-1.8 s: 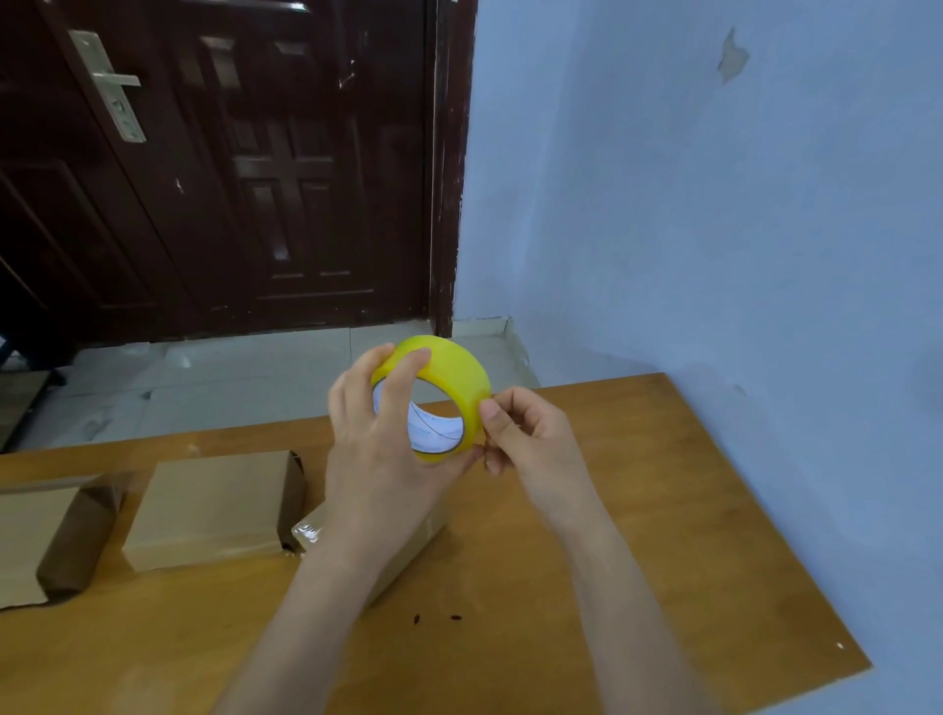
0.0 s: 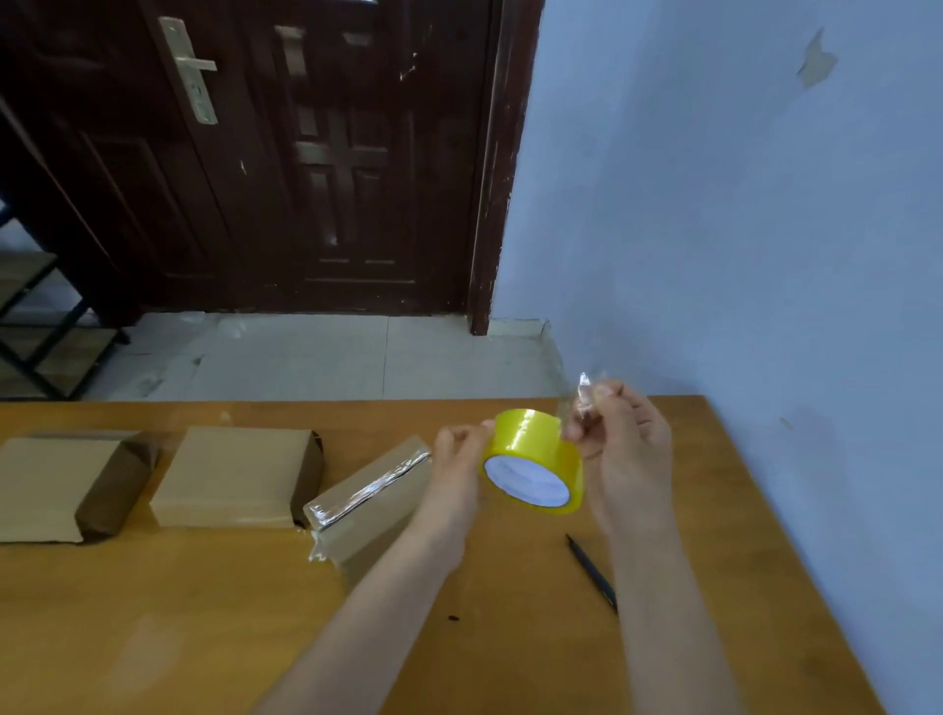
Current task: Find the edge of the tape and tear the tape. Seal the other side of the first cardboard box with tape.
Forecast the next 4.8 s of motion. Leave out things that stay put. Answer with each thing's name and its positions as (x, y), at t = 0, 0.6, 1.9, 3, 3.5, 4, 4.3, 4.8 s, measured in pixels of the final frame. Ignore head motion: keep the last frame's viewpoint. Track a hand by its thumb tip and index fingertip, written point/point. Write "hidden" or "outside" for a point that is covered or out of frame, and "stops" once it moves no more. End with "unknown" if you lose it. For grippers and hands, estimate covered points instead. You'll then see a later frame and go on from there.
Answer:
yellow tape roll: (533, 461) (526, 520) (419, 526) (465, 507) (471, 508) (481, 520) (477, 541) (471, 556)
left hand: (491, 419)/(491, 426) (515, 463)/(506, 480) (398, 477)/(389, 481) (431, 446)/(438, 478) (445, 456)/(448, 475) (449, 451)/(449, 461) (444, 431)/(441, 441) (443, 445)/(437, 452)
right hand: (586, 383)/(589, 412) (513, 432)/(517, 458) (444, 488)/(445, 490) (465, 514)/(477, 533) (474, 520)/(480, 533) (479, 520)/(470, 547) (466, 522)/(480, 568) (464, 531)/(474, 583)

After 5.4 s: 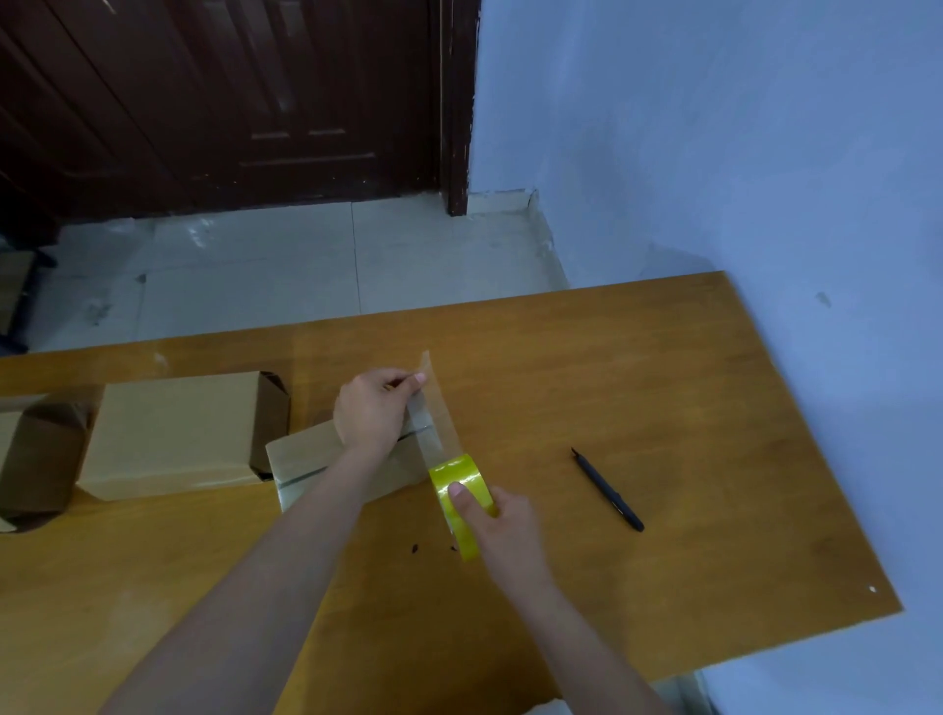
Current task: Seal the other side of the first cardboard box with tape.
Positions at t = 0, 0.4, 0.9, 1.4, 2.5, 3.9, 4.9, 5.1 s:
yellow tape roll: (463, 503) (466, 497) (460, 497) (457, 496) (460, 503) (465, 525) stops
black pen-style cutter: (607, 491) (607, 491) (607, 491) (607, 491) (607, 491) (607, 491) (504, 486) (504, 482)
left hand: (419, 368)/(413, 374) (420, 366)/(412, 374) (418, 364)/(412, 371) (416, 364)/(407, 382) (429, 419)/(409, 389) (454, 483)/(402, 380) (464, 496)/(403, 381) (465, 496)/(404, 381)
right hand: (443, 482)/(465, 519) (452, 476)/(463, 514) (449, 476)/(465, 520) (444, 482)/(453, 521) (447, 492)/(456, 519) (556, 472)/(581, 470) (496, 485)/(494, 475) (502, 491)/(495, 474)

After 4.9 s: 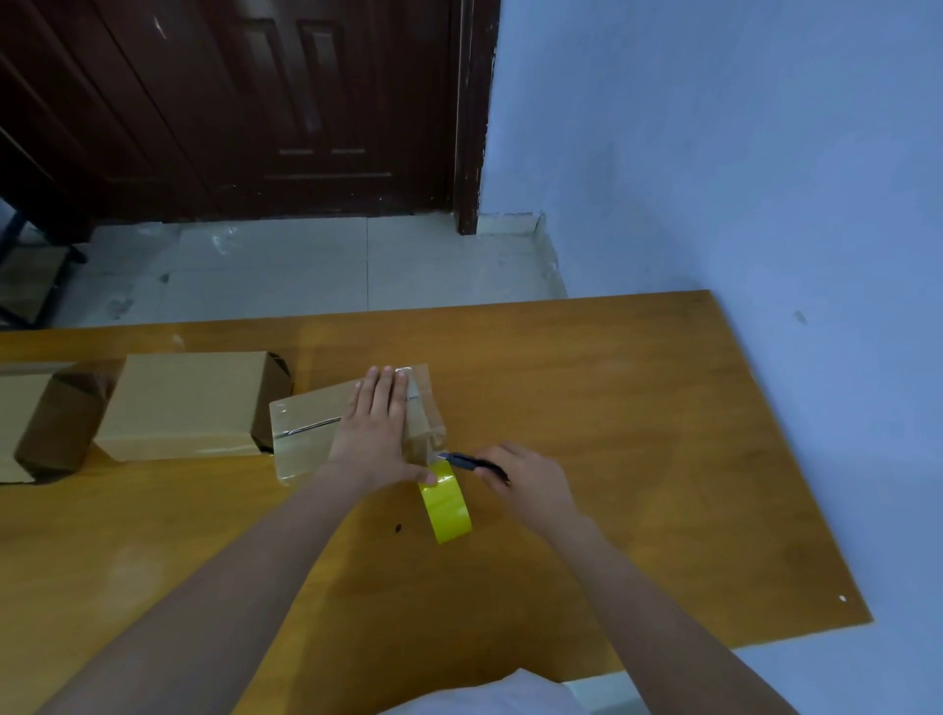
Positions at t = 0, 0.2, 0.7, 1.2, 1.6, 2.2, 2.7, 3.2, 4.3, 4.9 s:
yellow tape roll: (445, 501) (445, 501) (445, 500) (445, 502) (446, 502) (447, 509) (437, 513) (436, 521) (501, 510) (486, 517)
black pen-style cutter: (483, 467) (484, 464) (476, 459) (517, 453) (521, 481) (523, 487) stops
left hand: (445, 474)/(397, 365) (446, 473)/(397, 364) (445, 474)/(397, 365) (445, 475)/(395, 367) (446, 474)/(396, 366) (443, 475)/(397, 368) (437, 437)/(396, 371) (443, 432)/(392, 386) (427, 429)/(393, 362) (428, 432)/(392, 364)
right hand: (476, 465)/(476, 458) (481, 473)/(476, 457) (493, 470)/(479, 463) (528, 462)/(516, 449) (496, 468)/(498, 452) (425, 469)/(428, 469) (427, 469)/(427, 470) (421, 471)/(419, 477) (454, 486)/(449, 475) (464, 467)/(447, 463)

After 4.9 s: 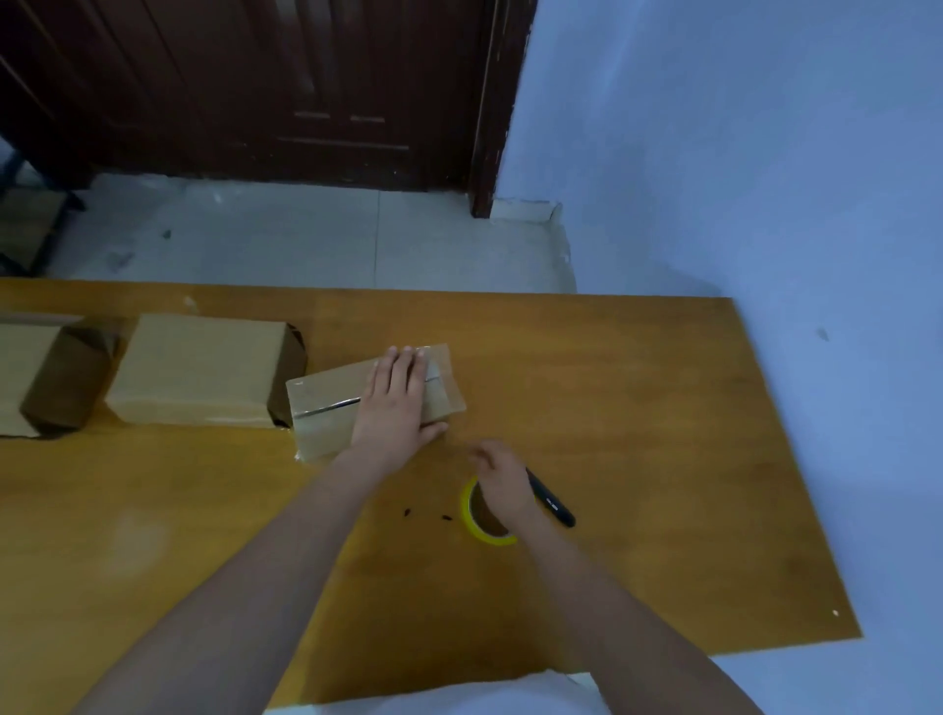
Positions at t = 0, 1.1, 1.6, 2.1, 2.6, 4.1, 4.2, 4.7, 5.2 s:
left hand: (448, 419)/(416, 347) (449, 417)/(415, 353) (454, 419)/(413, 362) (453, 434)/(410, 368) stops
right hand: (480, 456)/(462, 451) (450, 386)/(446, 381) (475, 375)/(462, 376) (443, 334)/(423, 348) (439, 335)/(421, 350) (457, 357)/(447, 343) (451, 360)/(443, 328) (436, 354)/(431, 353) (450, 383)/(428, 375)

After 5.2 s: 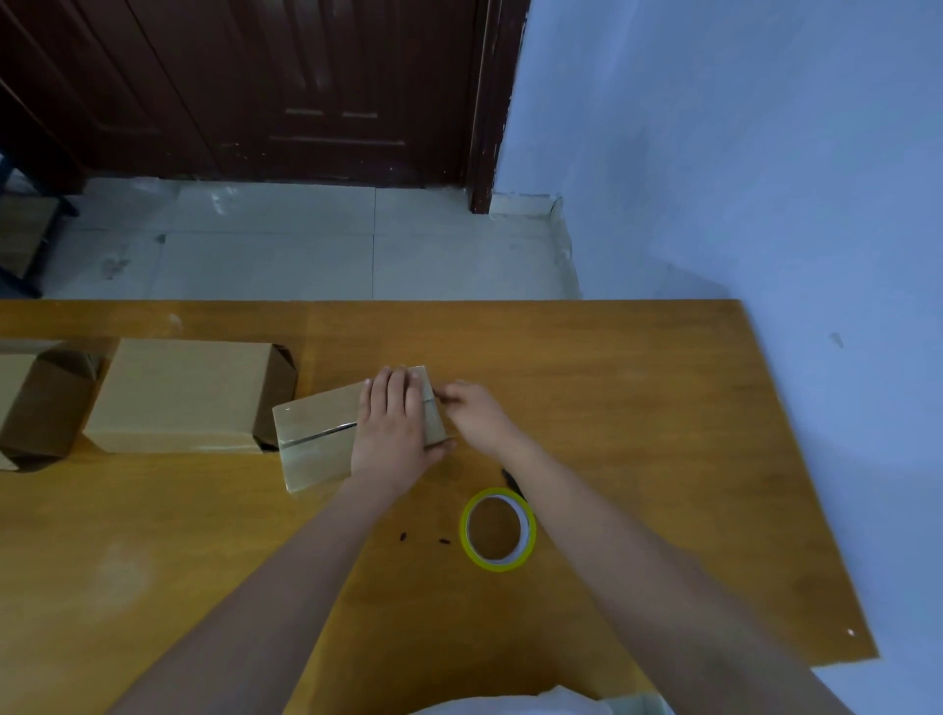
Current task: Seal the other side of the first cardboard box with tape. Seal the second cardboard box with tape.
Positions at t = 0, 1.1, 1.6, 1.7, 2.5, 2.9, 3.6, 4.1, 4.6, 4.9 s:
small taped cardboard box: (359, 427) (359, 427) (359, 427) (359, 426) (371, 434) (386, 379) (379, 407) stops
left hand: (446, 460)/(405, 390) (448, 443)/(408, 371) (451, 443)/(411, 377) (418, 400)/(414, 371) (328, 437)/(295, 423) (325, 405)/(316, 408) (322, 467)/(323, 452) (438, 511)/(436, 485) (457, 508)/(474, 494) (457, 514)/(470, 507)
right hand: (445, 403)/(422, 395) (450, 423)/(449, 428) (440, 442)/(432, 418) (448, 430)/(443, 422) (444, 397)/(438, 394) (463, 397)/(480, 360) (462, 434)/(457, 418) (516, 495)/(513, 477) stops

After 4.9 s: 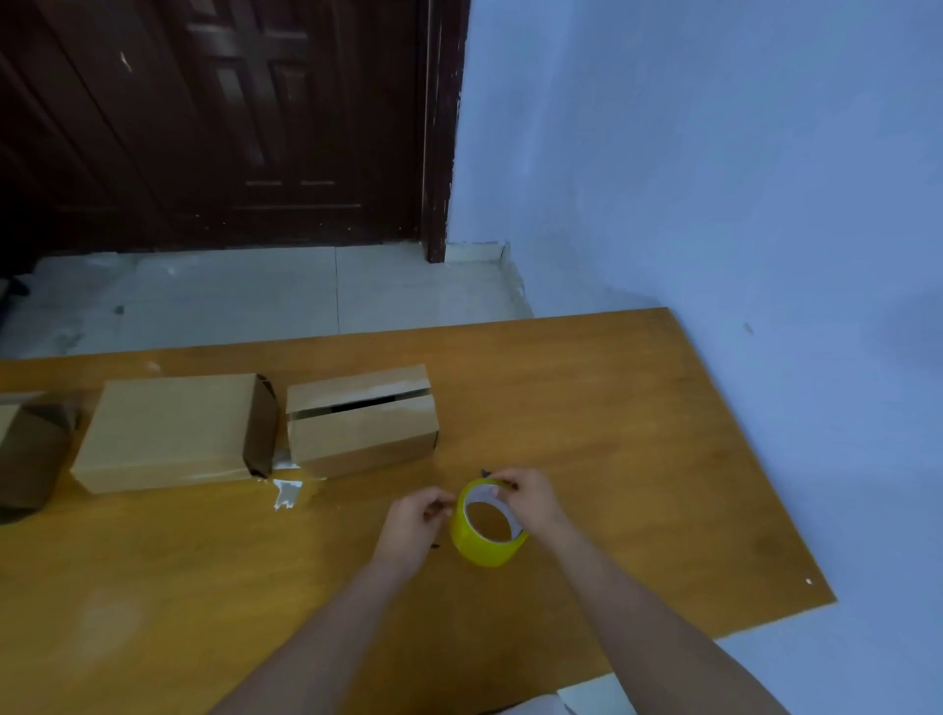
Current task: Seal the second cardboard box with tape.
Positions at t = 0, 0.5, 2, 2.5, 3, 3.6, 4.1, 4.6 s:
yellow tape roll: (489, 522) (447, 439) (399, 331) (426, 353) (469, 368) (470, 378) (483, 379) (483, 395)
left hand: (443, 513)/(454, 505) (397, 406)/(395, 418) (311, 327)/(311, 336) (294, 374)/(293, 382) (295, 391)/(290, 402) (285, 397)/(281, 410) (276, 389)/(277, 403) (282, 395)/(286, 412)
right hand: (494, 489)/(487, 479) (448, 415)/(448, 422) (405, 306)/(419, 315) (400, 346)/(441, 338) (436, 352)/(471, 357) (440, 364)/(476, 364) (439, 370)/(470, 365) (440, 382)/(472, 379)

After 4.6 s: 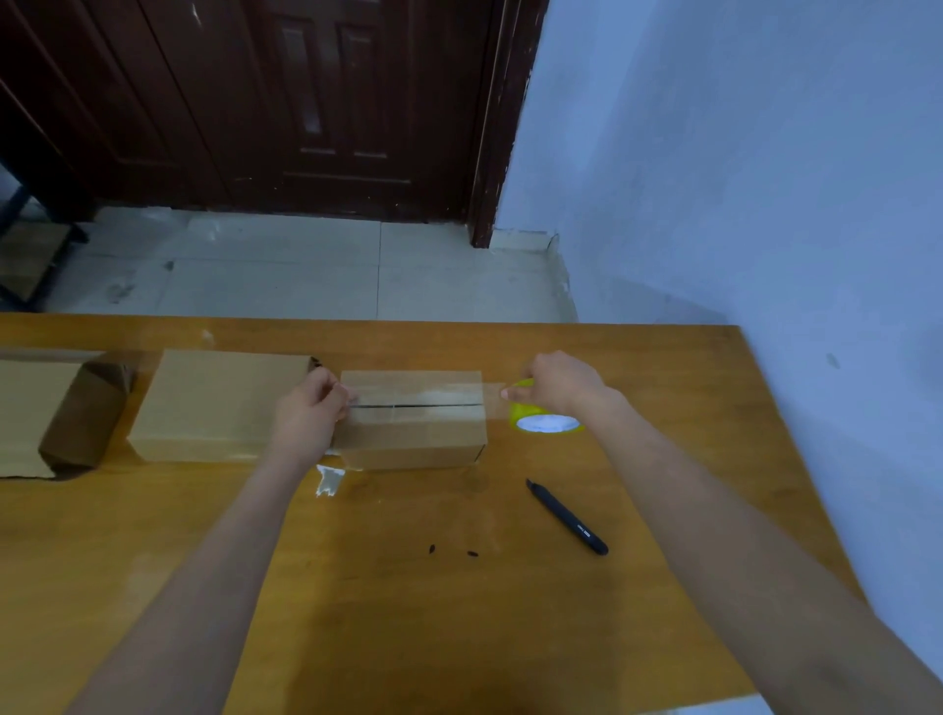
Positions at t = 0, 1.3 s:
yellow tape roll: (545, 407) (524, 412)
right hand: (500, 388)/(531, 387) (482, 394)/(513, 393)

